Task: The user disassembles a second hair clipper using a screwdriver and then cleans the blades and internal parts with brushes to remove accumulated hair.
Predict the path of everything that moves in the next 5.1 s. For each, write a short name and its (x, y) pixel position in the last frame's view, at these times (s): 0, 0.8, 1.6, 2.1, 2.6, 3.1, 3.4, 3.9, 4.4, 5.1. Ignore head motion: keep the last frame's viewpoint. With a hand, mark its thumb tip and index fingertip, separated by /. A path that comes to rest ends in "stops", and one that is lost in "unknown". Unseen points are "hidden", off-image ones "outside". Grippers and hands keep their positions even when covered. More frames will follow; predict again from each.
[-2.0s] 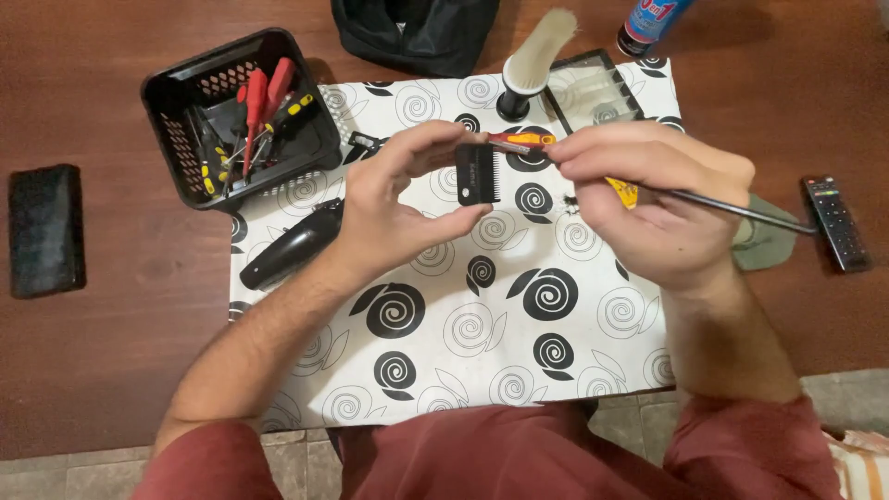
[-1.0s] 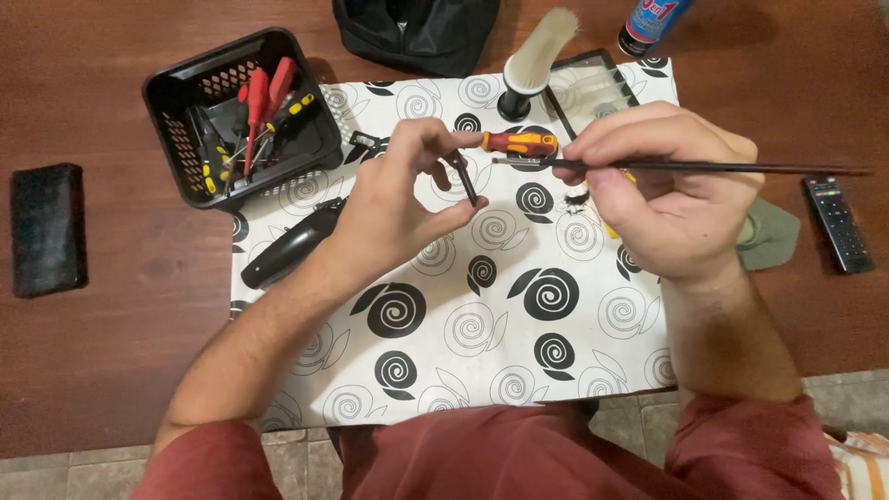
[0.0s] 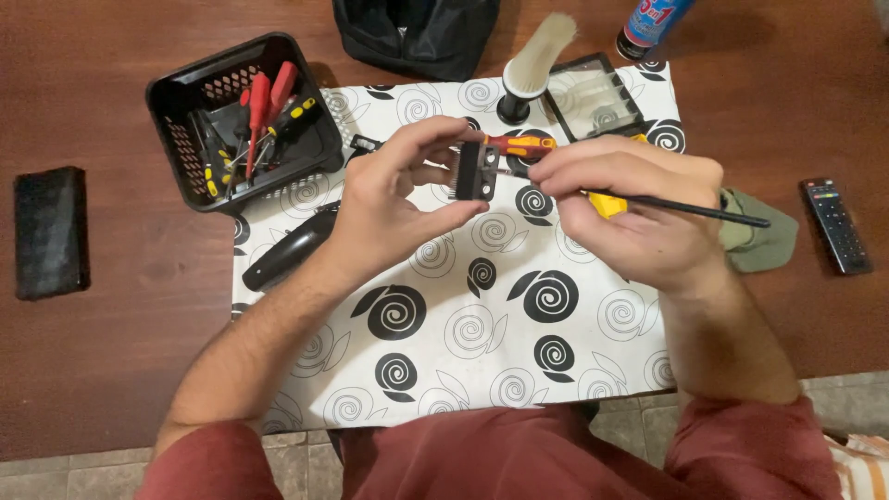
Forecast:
black clipper comb blade: (475, 171) (477, 178) (476, 174) (470, 166) (467, 163) (466, 163) (462, 156) (461, 156) (465, 160) (467, 163)
thin long-handled black paintbrush: (632, 197) (611, 187) (643, 188) (633, 198) (575, 221) (569, 209) (605, 203) (599, 200) (613, 184) (605, 199)
left hand: (487, 209)/(464, 128) (487, 215)/(470, 133) (484, 215)/(461, 128) (480, 208)/(451, 122) (481, 197)/(451, 122) (482, 196)/(454, 126) (477, 190)/(444, 115) (477, 190)/(444, 116) (480, 195)/(451, 123) (482, 198)/(453, 124)
right hand: (562, 179)/(550, 194) (549, 165)/(541, 165) (580, 178)/(554, 185) (560, 188)/(543, 199) (519, 203)/(519, 196) (507, 198)/(513, 197) (534, 183)/(546, 191) (547, 171)/(546, 183) (540, 173)/(540, 179) (534, 182)/(530, 191)

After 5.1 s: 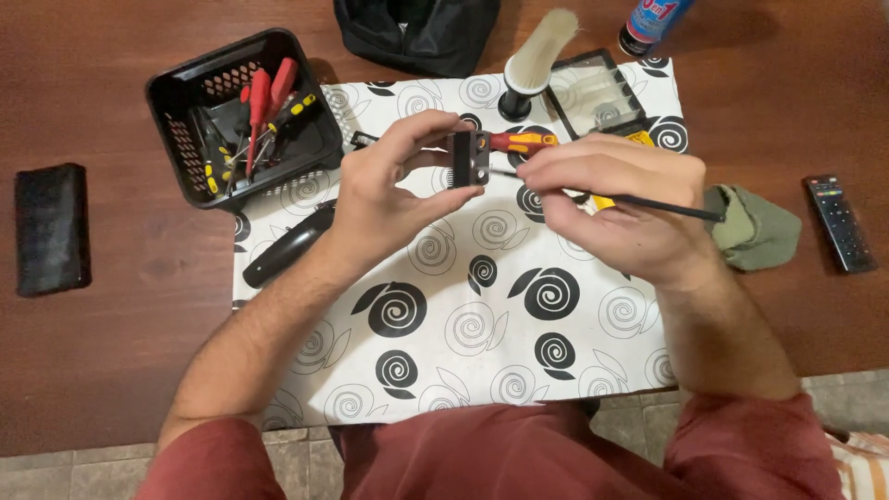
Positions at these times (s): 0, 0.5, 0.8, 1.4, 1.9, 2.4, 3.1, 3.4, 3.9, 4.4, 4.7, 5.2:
black clipper comb blade: (468, 158) (469, 160) (471, 162) (475, 167) (473, 165) (476, 170) (471, 165) (466, 163) (465, 159) (457, 152) (455, 146) (473, 138)
thin long-handled black paintbrush: (607, 194) (605, 195) (611, 177) (607, 185) (612, 188) (614, 187) (616, 174) (621, 174) (628, 174) (517, 212) (581, 195) (591, 165)
left hand: (483, 194)/(454, 119) (483, 194)/(456, 121) (484, 195)/(457, 123) (487, 203)/(459, 125) (484, 203)/(457, 123) (487, 208)/(461, 126) (483, 203)/(450, 119) (479, 204)/(443, 119) (478, 200)/(442, 115) (470, 188)/(444, 121) (471, 184)/(442, 111) (482, 173)/(471, 106)
right hand: (535, 178)/(531, 187) (536, 172)/(530, 178) (557, 143)/(542, 155) (540, 164)/(528, 173) (535, 168)/(526, 176) (534, 174)/(524, 179) (543, 165)/(535, 164) (547, 175)/(538, 172) (561, 157)/(550, 159) (531, 185)/(467, 174) (550, 169)/(522, 161) (610, 169)/(587, 159)

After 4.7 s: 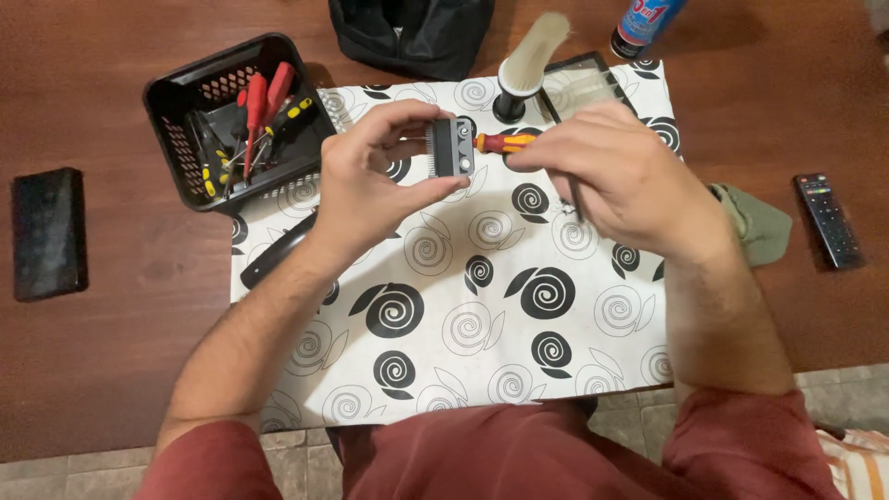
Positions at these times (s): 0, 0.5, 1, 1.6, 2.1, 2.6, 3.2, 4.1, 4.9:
black clipper comb blade: (451, 147) (470, 139) (488, 166) (448, 136) (446, 138) (472, 171) (470, 170) (476, 161) (481, 176)
thin long-handled black paintbrush: (575, 194) (586, 166) (591, 224) (520, 198) (487, 178) hidden hidden hidden hidden
left hand: (468, 185)/(438, 113) (478, 174)/(467, 108) (494, 199)/(492, 138) (459, 166)/(456, 112) (458, 170)/(450, 106) (481, 197)/(485, 147) (472, 193)/(467, 148) (448, 139)/(470, 182) (467, 186)/(461, 206)
right hand: (544, 169)/(517, 162) (604, 170)/(581, 159) (591, 233)/(597, 230) (547, 207)/(517, 195) (501, 189)/(486, 168) (465, 173)/(481, 179) (504, 140)/(482, 126) (497, 145)/(486, 174) (496, 154)/(496, 182)

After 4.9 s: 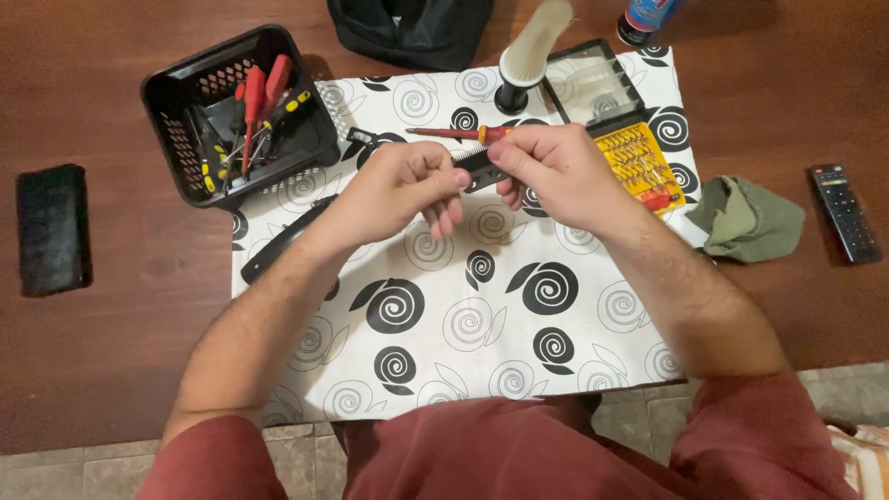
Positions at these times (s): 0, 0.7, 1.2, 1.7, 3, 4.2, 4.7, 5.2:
left hand: (466, 179)/(460, 200) (463, 154)/(475, 186) (471, 171)/(485, 192) (452, 147)/(449, 192) (456, 146)/(467, 147) (459, 155)/(464, 136) (467, 160)/(466, 136) (468, 162)/(469, 144)
right hand: (496, 146)/(496, 175) (497, 144)/(497, 171) (487, 157)/(487, 164) (506, 151)/(501, 153) (507, 136)/(501, 149) stops

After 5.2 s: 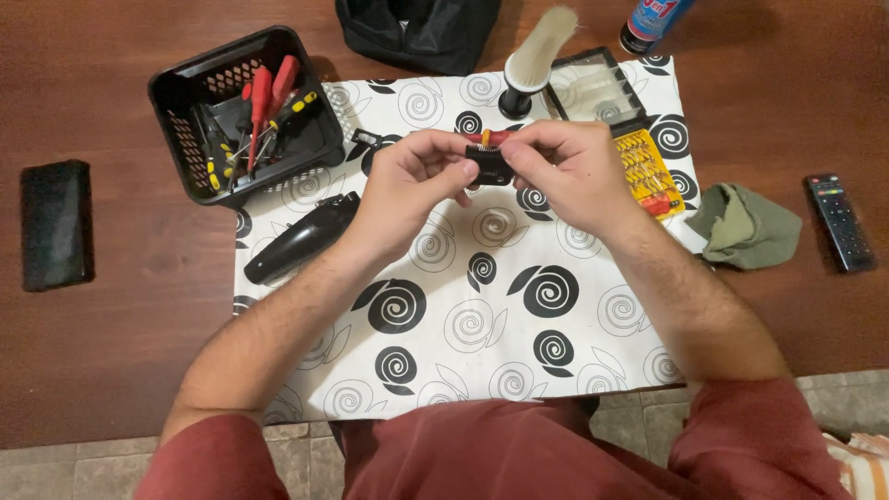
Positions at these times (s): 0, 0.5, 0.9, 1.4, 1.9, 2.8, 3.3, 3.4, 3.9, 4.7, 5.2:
black clipper comb blade: (490, 167) (491, 161) (476, 157) (489, 164) (479, 149) (492, 156) (493, 160) (495, 161) (491, 160) (505, 159) (473, 171)
left hand: (474, 166)/(475, 148) (479, 166)/(476, 147) (456, 163)/(472, 169) (483, 180)/(470, 122) (467, 160)/(459, 140) (464, 157)/(465, 148) (465, 158)/(466, 145) (465, 159)/(466, 146) (468, 161)/(467, 142) (430, 112)/(437, 147) (475, 185)/(474, 169)
right hand: (508, 143)/(501, 152) (489, 172)/(492, 155) (497, 175)/(482, 162) (508, 156)/(503, 152) (507, 157)/(505, 151) (520, 149)/(518, 156) (523, 146)/(518, 158) (523, 145)/(518, 159) (520, 148)/(515, 156) (531, 144)/(526, 149) (507, 162)/(499, 163)

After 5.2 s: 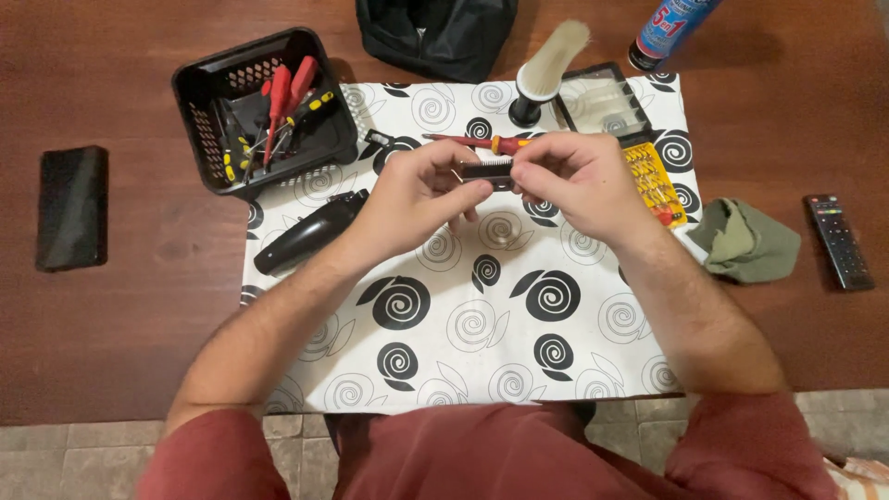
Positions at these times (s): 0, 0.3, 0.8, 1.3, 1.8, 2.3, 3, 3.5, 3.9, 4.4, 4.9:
black clipper comb blade: (488, 175) (438, 232) (409, 269) (416, 275) stops
small black and white cutter blade: (378, 139) (378, 139) (378, 139) (436, 157) (505, 178) (506, 189) (498, 181) (498, 174) (500, 173) (504, 171) (505, 164)
left hand: (486, 191)/(485, 175) (433, 218)/(440, 218) (381, 263)/(402, 256) (377, 147)/(379, 158) (494, 185)/(501, 168) (497, 188)/(504, 174) (490, 163)/(488, 144) (479, 150)/(491, 141) (490, 163)/(502, 153) (491, 165)/(502, 156) (472, 142)/(465, 164)
right hand: (517, 169)/(510, 170) (506, 161)/(499, 161) (496, 177)/(488, 174) (492, 192)/(489, 188) (484, 199)/(492, 146) (526, 139)/(516, 163) (509, 172)/(508, 155) (510, 159)/(514, 148) (508, 162)/(505, 145) (510, 165)/(511, 156) (522, 153)/(517, 151)

